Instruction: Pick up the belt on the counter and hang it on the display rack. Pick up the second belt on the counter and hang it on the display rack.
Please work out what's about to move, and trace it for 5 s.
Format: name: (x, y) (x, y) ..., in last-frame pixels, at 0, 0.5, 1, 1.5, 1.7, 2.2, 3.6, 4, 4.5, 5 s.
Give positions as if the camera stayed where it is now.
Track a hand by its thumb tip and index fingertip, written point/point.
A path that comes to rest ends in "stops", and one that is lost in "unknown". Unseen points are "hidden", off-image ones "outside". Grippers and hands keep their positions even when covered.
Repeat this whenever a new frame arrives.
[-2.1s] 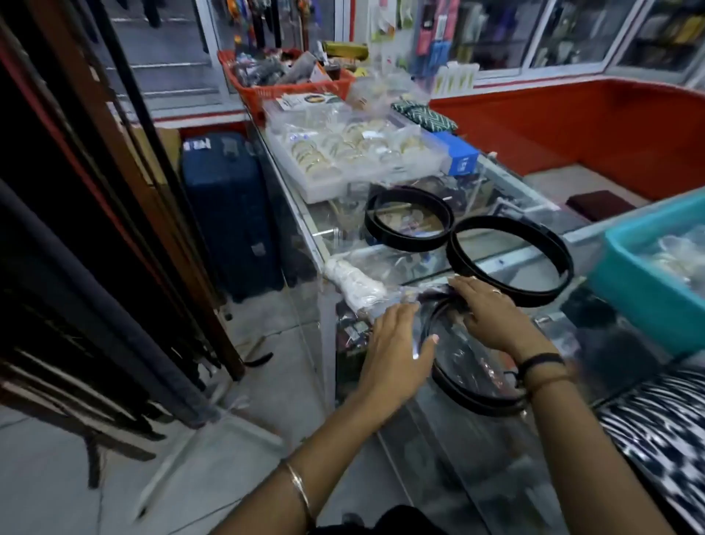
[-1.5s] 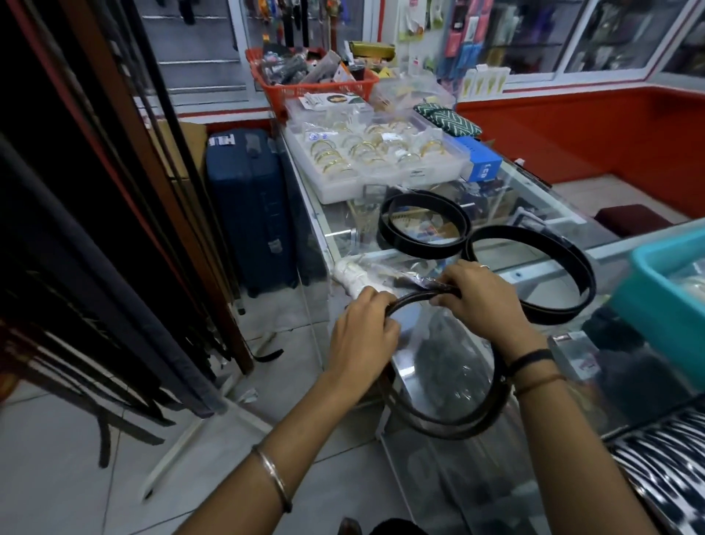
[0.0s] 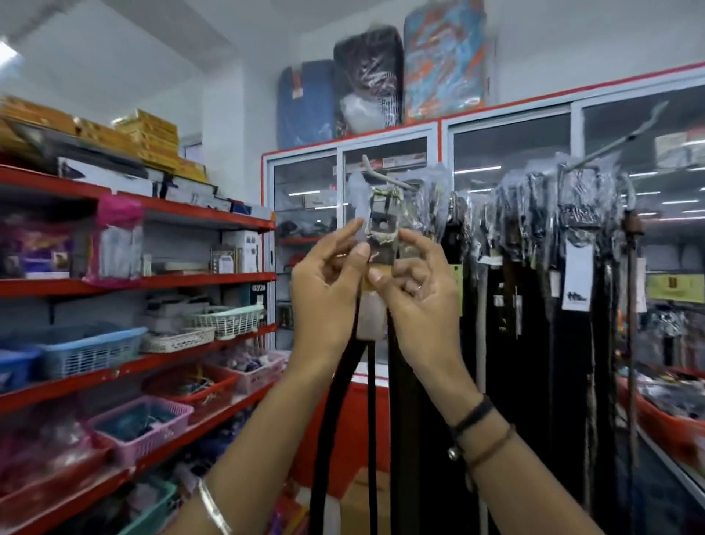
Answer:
dark belt with ornate buckle and yellow-white tag: (352, 353) (387, 308) (379, 325) (507, 310) stops
black belt with wrapped buckle and yellow sticker: outside outside outside outside outside outside outside outside (667, 388) (666, 321)
left hand: (365, 244)/(366, 214) (358, 186)/(356, 172) (371, 219)/(371, 197) (522, 332)/(525, 309) (688, 436)/(688, 412) outside outside outside (642, 238)/(625, 186) (631, 148)/(636, 94)
right hand: (370, 267)/(393, 227) (375, 198)/(384, 175) (384, 242)/(392, 210) (581, 328)/(572, 306) outside outside outside outside (650, 289)/outside (649, 190)/(693, 142)

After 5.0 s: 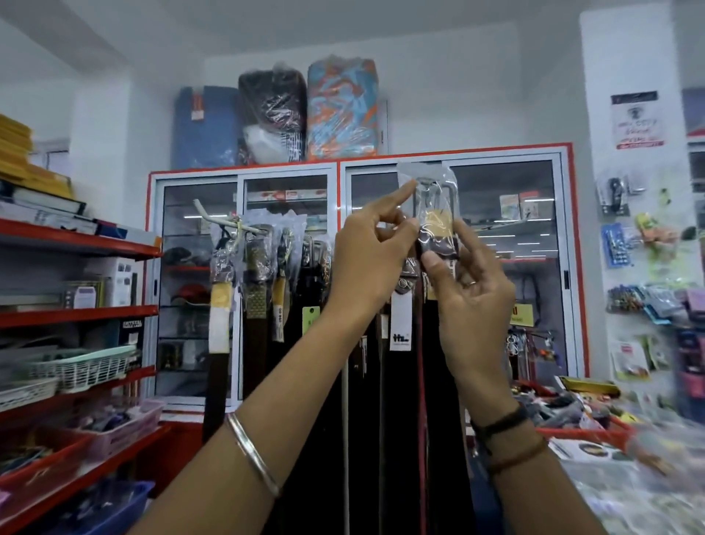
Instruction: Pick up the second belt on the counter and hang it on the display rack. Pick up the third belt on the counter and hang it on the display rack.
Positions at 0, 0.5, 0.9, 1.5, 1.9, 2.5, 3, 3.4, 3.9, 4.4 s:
black belt with wrapped buckle and yellow sticker: (443, 364) (417, 367) (426, 431) stops
black belt with silver buckle and white tag: outside outside outside outside outside outside outside outside (582, 455) (476, 392)
left hand: (414, 218)/(415, 175) (394, 250)/(391, 211) (451, 328)/(453, 304) outside outside outside outside outside/(433, 519) (456, 308)/(457, 288) (435, 210)/(425, 174)
right hand: (425, 254)/(454, 218) (404, 280)/(422, 247) (499, 344)/(496, 316) outside outside outside outside (620, 505)/(609, 474) (526, 333)/(552, 285) (432, 262)/(469, 220)

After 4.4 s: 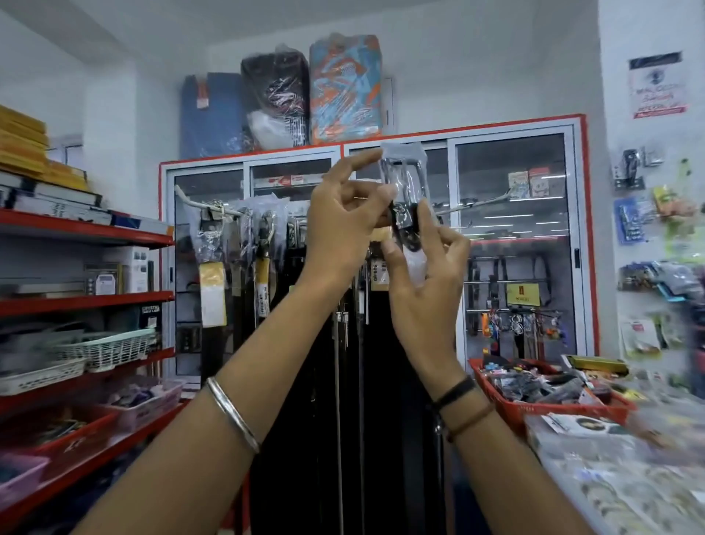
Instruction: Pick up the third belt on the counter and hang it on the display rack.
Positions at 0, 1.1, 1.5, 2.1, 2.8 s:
black belt with silver buckle and white tag: (414, 353) (389, 361) (383, 366) stops
left hand: (391, 187)/(381, 153) (372, 252)/(376, 210) (365, 261)/(370, 217) (215, 280)/(214, 243) (235, 281)/(229, 239)
right hand: (389, 237)/(426, 196) (395, 266)/(399, 228) (389, 273)/(392, 235) (253, 348)/(253, 308) (260, 374)/(252, 334)

